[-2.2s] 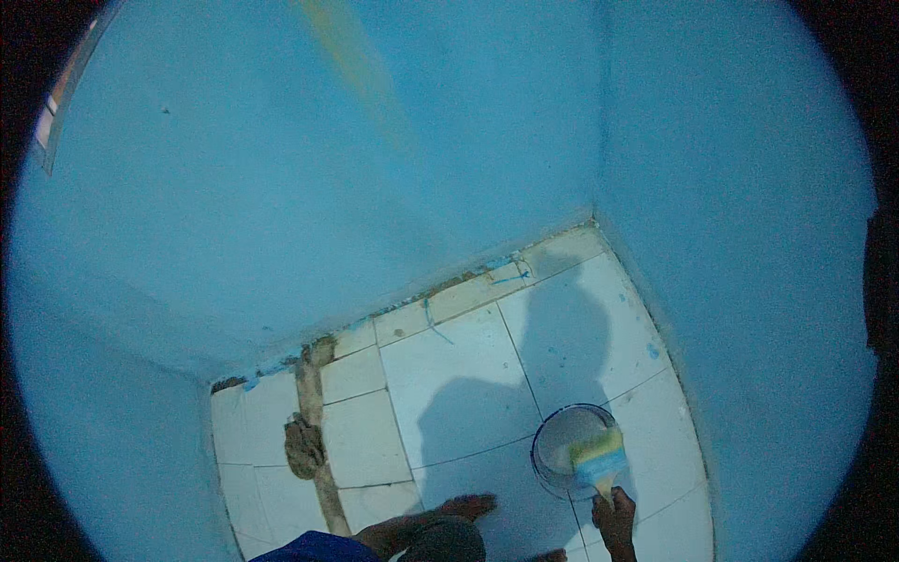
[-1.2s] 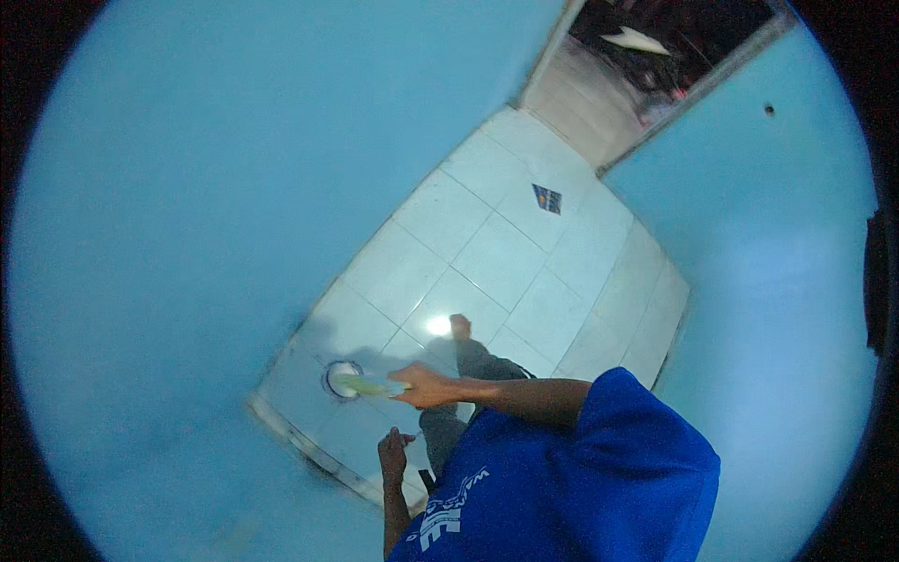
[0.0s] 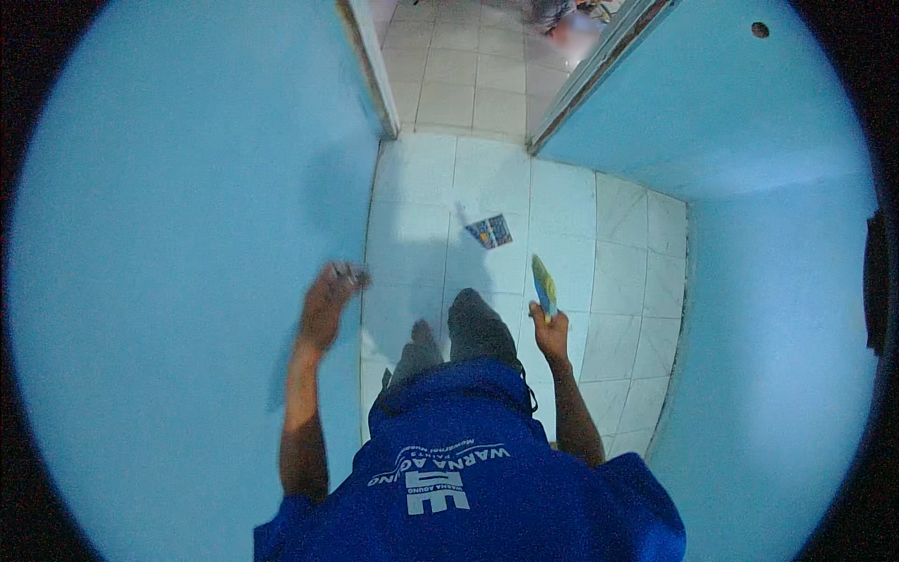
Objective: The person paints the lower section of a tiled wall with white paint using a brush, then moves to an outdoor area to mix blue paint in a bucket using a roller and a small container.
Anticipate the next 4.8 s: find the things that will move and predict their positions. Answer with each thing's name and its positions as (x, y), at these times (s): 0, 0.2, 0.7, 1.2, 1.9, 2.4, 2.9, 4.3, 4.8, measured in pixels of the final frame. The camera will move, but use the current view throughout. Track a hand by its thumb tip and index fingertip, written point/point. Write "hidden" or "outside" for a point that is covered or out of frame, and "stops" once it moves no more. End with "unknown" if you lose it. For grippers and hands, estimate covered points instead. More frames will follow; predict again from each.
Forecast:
wide paint brush with yellowish bristles: (545, 292) (558, 287) (553, 130) (543, 76) (656, 105) (682, 135) (743, 157) (810, 173) (817, 191)
left hand: (352, 290)/(357, 286) (335, 7)/outside outside outside (564, 6)/(565, 5) (687, 42)/(690, 44) (665, 56)/(661, 56) (809, 164)/(807, 168) (817, 194)/(814, 196)
right hand: (533, 306)/(534, 314) (544, 299)/(542, 310) (542, 136)/(546, 146) (529, 72)/(524, 86) (643, 94)/(634, 97) (675, 123)/(667, 125) (739, 149)/(735, 150) (808, 171)/(809, 176) (818, 190)/(819, 195)

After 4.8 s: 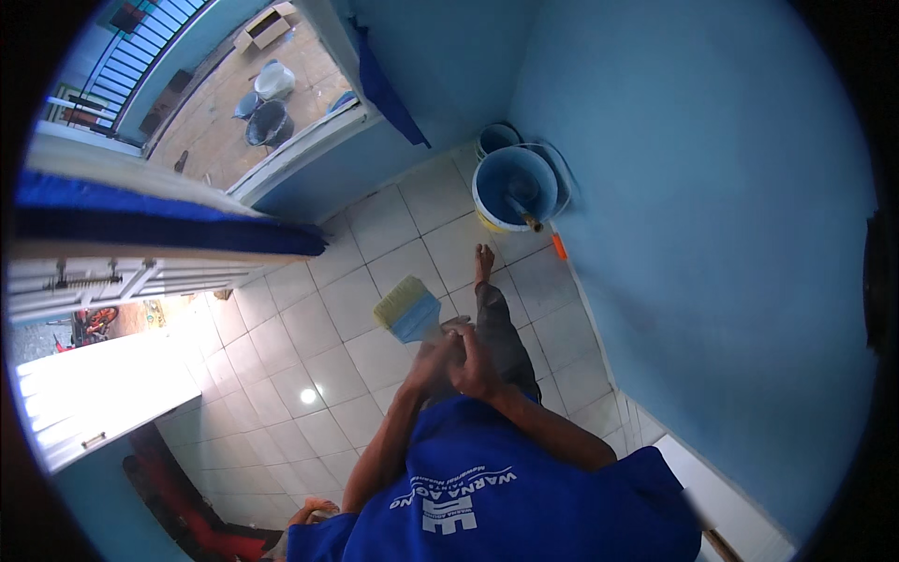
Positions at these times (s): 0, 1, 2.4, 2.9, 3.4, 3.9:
wide paint brush with yellowish bristles: (416, 318) (468, 154) (476, 141) (460, 154) (458, 161) (458, 152)
large labelled paint bucket: (514, 190) (514, 205) (519, 211) (530, 245) (531, 227) (531, 227)
small blue paint bucket: (499, 139) (499, 139) (497, 145) (485, 152) stops
long paint roller with orange handle: (551, 229) (551, 229) (551, 229) (551, 229) (524, 208) (518, 204)
left hand: (450, 333)/(461, 327) (473, 168)/(475, 167) (490, 157)/(490, 155) (477, 166)/(475, 161) (477, 173)/(476, 169) (479, 161)/(479, 160)
right hand: (446, 356)/(450, 329) (567, 207)/(570, 212) (540, 222)/(541, 238) (558, 267)/(557, 279) (525, 180)/(527, 172) (514, 182)/(514, 182)

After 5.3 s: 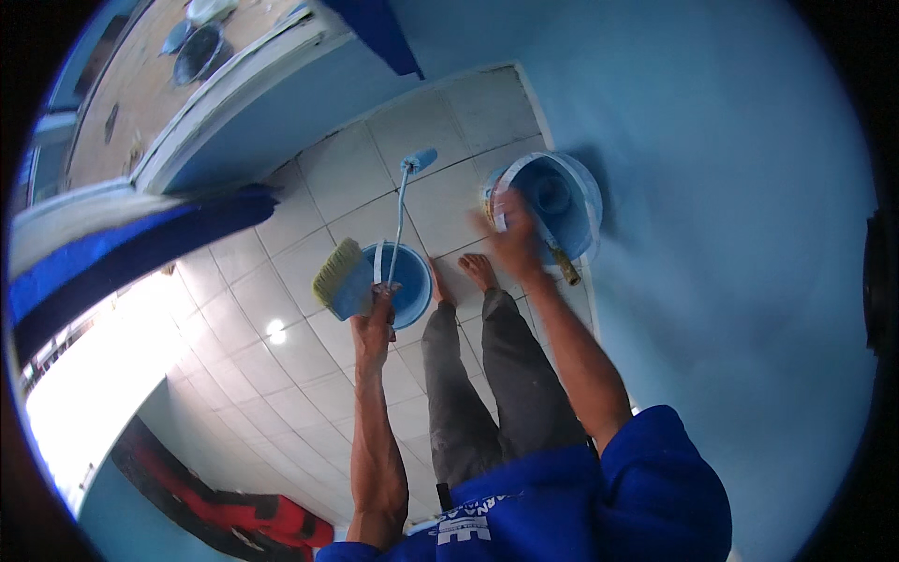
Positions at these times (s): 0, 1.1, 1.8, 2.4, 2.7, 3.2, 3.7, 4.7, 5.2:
wide paint brush with yellowish bristles: (350, 285) (269, 457) (160, 466) (84, 409) (64, 367) (32, 280) hidden hidden hidden
large labelled paint bucket: (544, 208) (481, 242) (232, 316) (125, 326) (107, 302) (99, 261) (95, 246) (92, 259) (97, 282)
small blue paint bucket: (392, 285) (275, 446) (159, 457) (85, 402) (68, 358) (38, 279) hidden hidden hidden
long paint roller with orange handle: (391, 277) (246, 498) (140, 483) (73, 418) (54, 369) (29, 286) hidden hidden hidden
left hand: (386, 291)/(393, 289) (278, 453)/(279, 449) (161, 462)/(162, 461) (85, 404)/(86, 403) (67, 362)/(67, 362) (36, 279)/(36, 278) unknown
right hand: (477, 216)/(493, 194) (518, 213)/(524, 226) (222, 294)/(228, 305) (114, 310)/(118, 320) (103, 295)/(105, 306) (96, 262)/(96, 275) (88, 272)/(83, 281) (84, 300)/(78, 304) (89, 322)/(82, 321)

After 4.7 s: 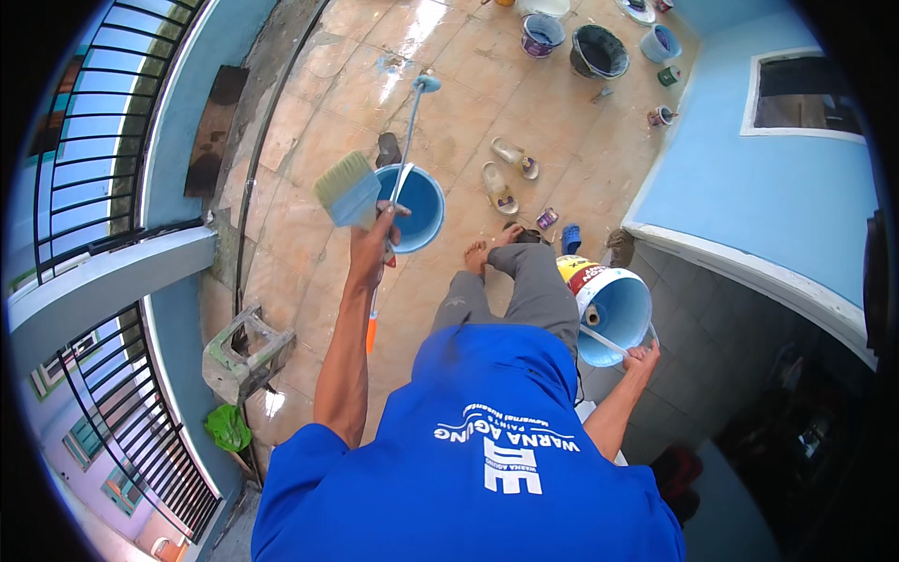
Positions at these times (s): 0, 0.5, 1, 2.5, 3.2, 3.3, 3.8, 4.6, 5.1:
wide paint brush with yellowish bristles: (354, 197) (355, 147) (319, 180) (194, 150) (186, 121) (194, 100) outside outside outside
large labelled paint bucket: (605, 309) (589, 347) (591, 359) (512, 114) (525, 147) (525, 145) (512, 123) (497, 44) (493, 34)
small blue paint bucket: (407, 208) (410, 166) (373, 191) (259, 118) (224, 101) (234, 83) outside outside outside
long paint roller with orange handle: (392, 208) (390, 160) (347, 191) (195, 94) (177, 67) (188, 46) outside outside outside
left hand: (391, 208)/(394, 207) (390, 162)/(396, 163) (349, 186)/(356, 187) (225, 136)/(231, 133) (213, 112)/(217, 110) (220, 94)/(226, 92) (292, 2)/(295, 4) outside outside
right hand: (656, 342)/(648, 359) (623, 390)/(613, 400) (603, 391)/(608, 391) (551, 97)/(551, 108) (560, 128)/(557, 139) (561, 125)/(558, 137) (556, 100)/(553, 109) (497, 16)/(496, 28) (496, 8)/(495, 18)

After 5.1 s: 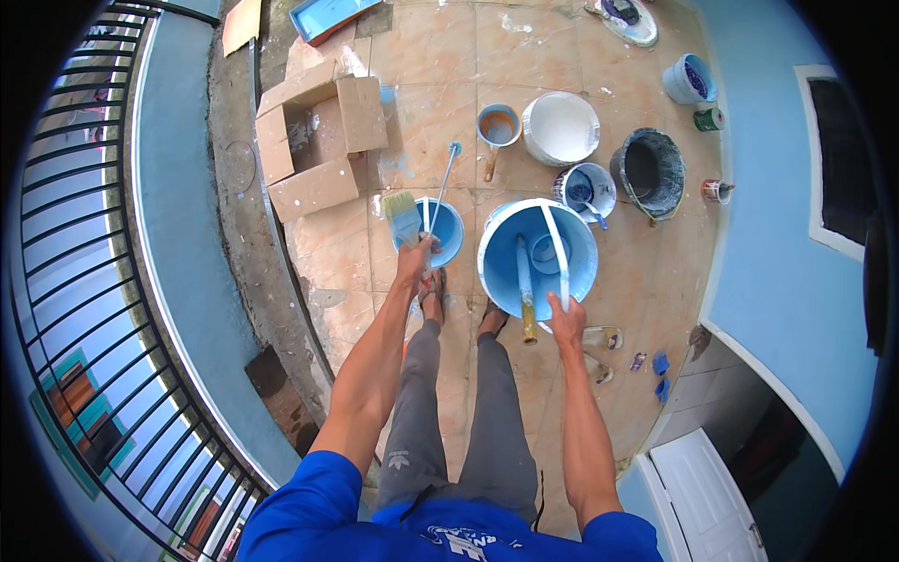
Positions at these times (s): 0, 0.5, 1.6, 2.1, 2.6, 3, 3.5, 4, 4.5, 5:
wide paint brush with yellowish bristles: (405, 223) (393, 209) (334, 282) (343, 255) (323, 208) (302, 172) (304, 165) (319, 174) stops
small blue paint bucket: (431, 233) (438, 211) stops
long paint roller with orange handle: (428, 242) (403, 226) (351, 230) (357, 209) stops
paint-stained bamboo stirring stick: (525, 289) (525, 289) (525, 289) (525, 289) (525, 289) (525, 289) (525, 289) (525, 289) (539, 287) (508, 217)
left hand: (428, 235)/(433, 236) (416, 222)/(421, 222) (357, 289)/(356, 288) (353, 271)/(348, 271) (333, 221)/(327, 223) (313, 185)/(303, 187) (315, 180)/(298, 182) (448, 252)/(456, 237) (530, 302)/(550, 295) (523, 238)/(524, 225)
right hand: (551, 291)/(554, 304) (585, 307)/(589, 313) (387, 275)/(389, 276) (380, 269)/(387, 256) (443, 322)/(447, 317) (453, 315)/(454, 305) (448, 311)/(447, 298) (537, 346)/(547, 340) (592, 300)/(600, 294) (546, 243)/(547, 223)

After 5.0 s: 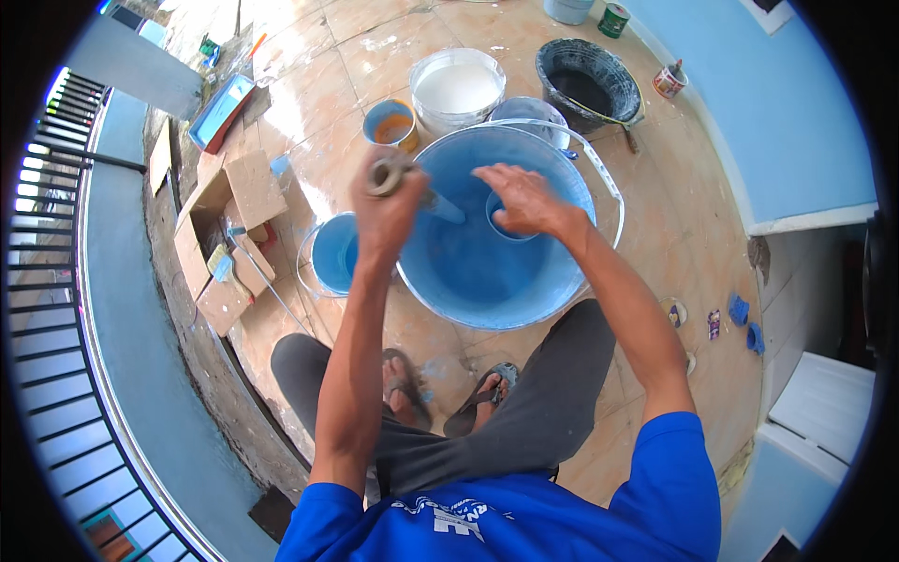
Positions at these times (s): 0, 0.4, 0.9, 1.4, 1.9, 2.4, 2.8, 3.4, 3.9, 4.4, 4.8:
paint-stained bamboo stirring stick: (410, 188) (423, 254) (410, 241) (428, 265) (448, 200) (437, 213) (419, 257) (423, 245) (419, 242) (425, 225) (378, 239)
blue paint-coated plastic dipper: (511, 215) (517, 215) (543, 239) (560, 239) (539, 220) (543, 216) (556, 228) (542, 238) (529, 248) (520, 257) (505, 221)
left hand: (424, 184)/(415, 164) (443, 253)/(437, 237) (423, 232)/(413, 217) (438, 260)/(429, 244) (471, 197)/(464, 185) (460, 212)/(449, 198) (439, 247)/(429, 232) (443, 236)/(433, 223) (446, 235)/(438, 220) (449, 220)/(442, 204) (403, 228)/(387, 215)
right hand: (497, 208)/(483, 179) (518, 193)/(519, 193) (569, 227)/(579, 224) (597, 236)/(596, 231) (581, 214)/(592, 221) (586, 214)/(596, 224) (592, 234)/(600, 248) (580, 241)/(589, 257) (569, 256)/(582, 268) (564, 265)/(579, 277) (561, 209)/(575, 220)

